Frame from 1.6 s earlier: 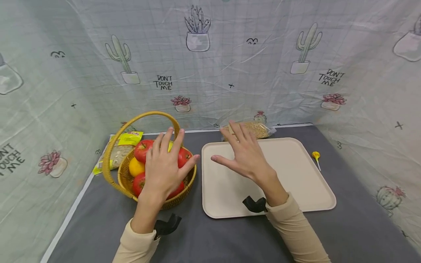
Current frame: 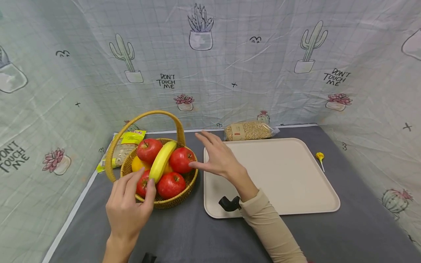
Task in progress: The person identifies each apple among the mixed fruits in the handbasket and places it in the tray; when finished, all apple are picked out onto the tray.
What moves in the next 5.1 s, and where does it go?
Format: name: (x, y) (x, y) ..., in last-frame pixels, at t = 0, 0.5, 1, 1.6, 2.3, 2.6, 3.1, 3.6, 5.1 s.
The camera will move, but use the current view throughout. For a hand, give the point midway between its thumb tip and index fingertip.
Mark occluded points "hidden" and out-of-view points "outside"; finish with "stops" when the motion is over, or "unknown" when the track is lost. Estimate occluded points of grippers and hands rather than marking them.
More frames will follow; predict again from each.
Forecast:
red apple: (182, 160) (182, 160) (182, 160) (182, 160) (181, 159) (181, 159) (183, 160) (188, 155) (209, 147)
left hand: (145, 176) (144, 187) (146, 191) (148, 194) (148, 196) (148, 197) (148, 197) (144, 197) (144, 197)
right hand: (191, 149) (187, 151) (182, 156) (178, 160) (177, 159) (178, 160) (179, 160) (183, 155) (206, 147)

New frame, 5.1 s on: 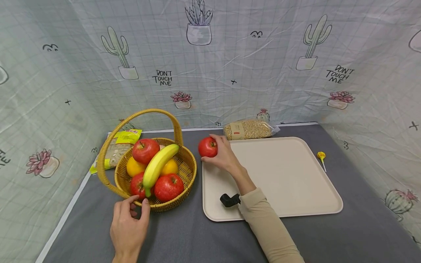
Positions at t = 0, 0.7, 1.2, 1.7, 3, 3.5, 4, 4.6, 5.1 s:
right hand: (204, 147) (211, 148) (210, 147) (210, 146) (205, 139) (198, 140) (189, 146) (178, 158) (170, 170)

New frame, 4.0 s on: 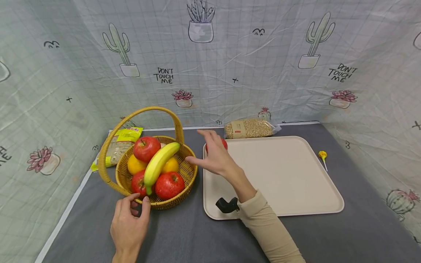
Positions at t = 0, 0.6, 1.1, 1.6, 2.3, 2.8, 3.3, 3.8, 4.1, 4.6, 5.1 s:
red apple: (170, 186) (170, 186) (170, 186) (170, 186) (170, 186) (167, 185) (167, 185) (167, 183) (169, 181) (172, 176) (177, 171)
right hand: (190, 145) (179, 157) (171, 168) (166, 179) (165, 186) (163, 185) (163, 184) (163, 183) (165, 180) (169, 174) (173, 171)

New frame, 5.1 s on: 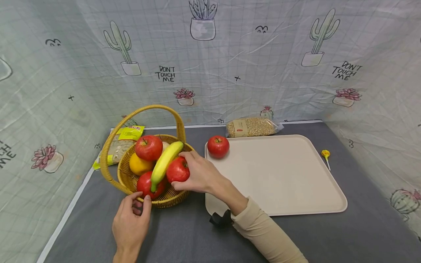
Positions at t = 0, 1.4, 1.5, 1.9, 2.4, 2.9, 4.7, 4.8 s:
red apple: (178, 170) (192, 157) (193, 157) (200, 151) (213, 143) (229, 135) (242, 143) (241, 143)
right hand: (175, 170) (187, 156) (188, 155) (195, 150) (209, 141) (225, 134) (239, 141) (239, 140)

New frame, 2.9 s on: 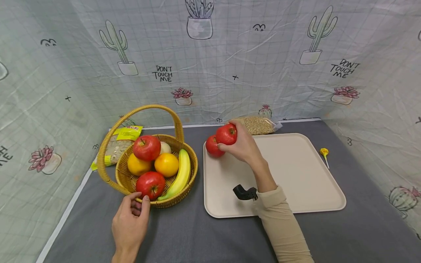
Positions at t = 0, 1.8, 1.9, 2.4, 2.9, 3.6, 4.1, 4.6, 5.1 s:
red apple: (227, 135) (240, 142) stops
right hand: (223, 133) (237, 140) (237, 140) (237, 139) (236, 130) (223, 131) (201, 140) (179, 146) (157, 166)

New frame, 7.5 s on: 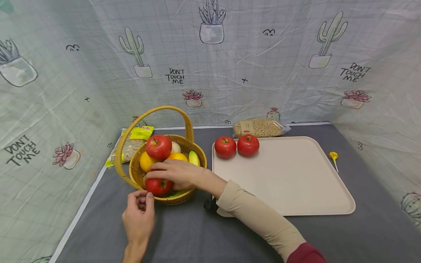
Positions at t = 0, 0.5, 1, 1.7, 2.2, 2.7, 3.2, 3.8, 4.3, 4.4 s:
red apple: (160, 183) (166, 177) (178, 173) (201, 171) (216, 159) (241, 143) (268, 133) (275, 140) (274, 143) (274, 143)
right hand: (158, 183) (164, 178) (176, 174) (196, 173) (212, 161) (237, 143) (266, 130) (276, 136) (274, 140) (274, 140)

